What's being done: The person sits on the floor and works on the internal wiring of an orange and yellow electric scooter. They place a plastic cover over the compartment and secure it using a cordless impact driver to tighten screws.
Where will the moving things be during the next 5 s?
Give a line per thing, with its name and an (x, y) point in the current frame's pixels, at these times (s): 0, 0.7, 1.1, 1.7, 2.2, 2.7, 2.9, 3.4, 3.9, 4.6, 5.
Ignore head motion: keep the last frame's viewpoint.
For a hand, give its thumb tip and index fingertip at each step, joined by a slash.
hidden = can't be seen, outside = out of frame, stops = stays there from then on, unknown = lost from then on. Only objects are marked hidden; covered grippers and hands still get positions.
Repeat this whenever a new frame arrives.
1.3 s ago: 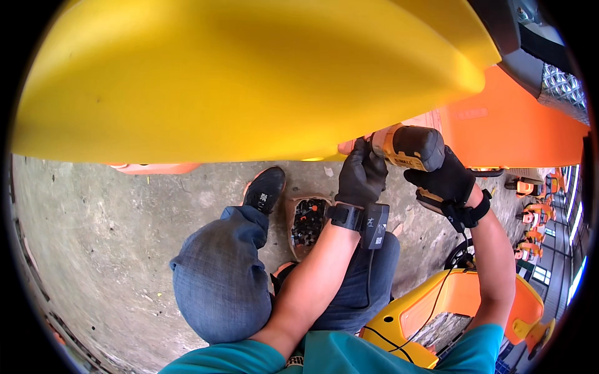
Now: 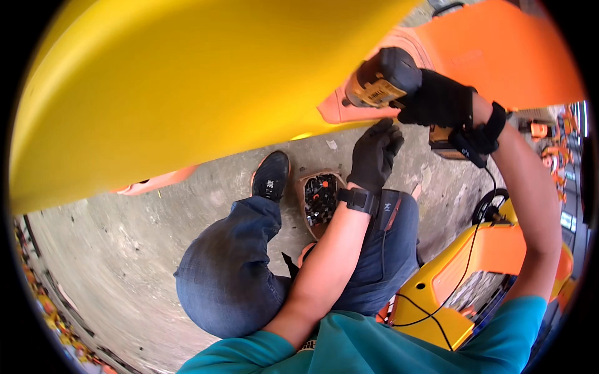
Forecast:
yellow and black DeWalt cordless impact driver: (386, 80) (372, 87) (373, 97) (372, 97) (369, 94) (382, 91) (393, 90) (415, 95) (447, 153) (443, 170) (442, 167)
left hand: (383, 132)/(387, 121) (375, 129)/(384, 122) (381, 131)/(391, 125) (380, 130)/(390, 129) (378, 128)/(387, 128) (351, 109)/(354, 102) (360, 109)/(354, 98) (367, 104)/(368, 91) (404, 110)/(400, 91) (378, 106)/(389, 98) (384, 105)/(393, 91)
right hand: (402, 119)/(396, 105) (399, 121)/(396, 110) (402, 123)/(403, 116) (402, 119)/(399, 111) (404, 118)/(398, 106) (400, 121)/(382, 101) (403, 124)/(398, 100) (415, 133)/(409, 111) (412, 165)/(423, 143) (409, 182)/(426, 157) (408, 182)/(426, 153)

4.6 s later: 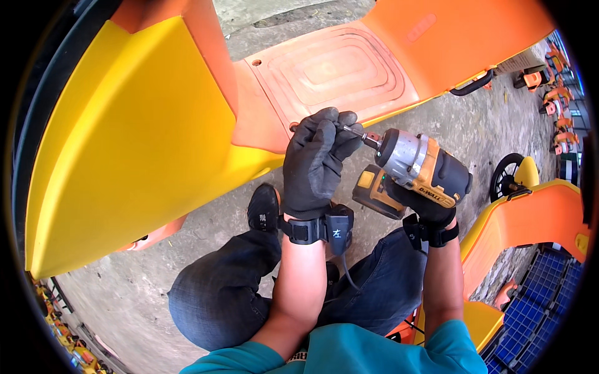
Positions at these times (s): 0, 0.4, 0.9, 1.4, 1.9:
yellow and black DeWalt cordless impact driver: (423, 168) (423, 165) (424, 162) (430, 157) (401, 43)
left hand: (321, 125)/(333, 111) (328, 122)/(337, 102) (326, 120)/(335, 103) (329, 123)/(340, 108) (316, 68)/(320, 55)
right hand: (387, 191)/(400, 159) (388, 190)/(399, 154) (398, 191)/(405, 158) (402, 189)/(410, 152) (408, 88)/(396, 66)

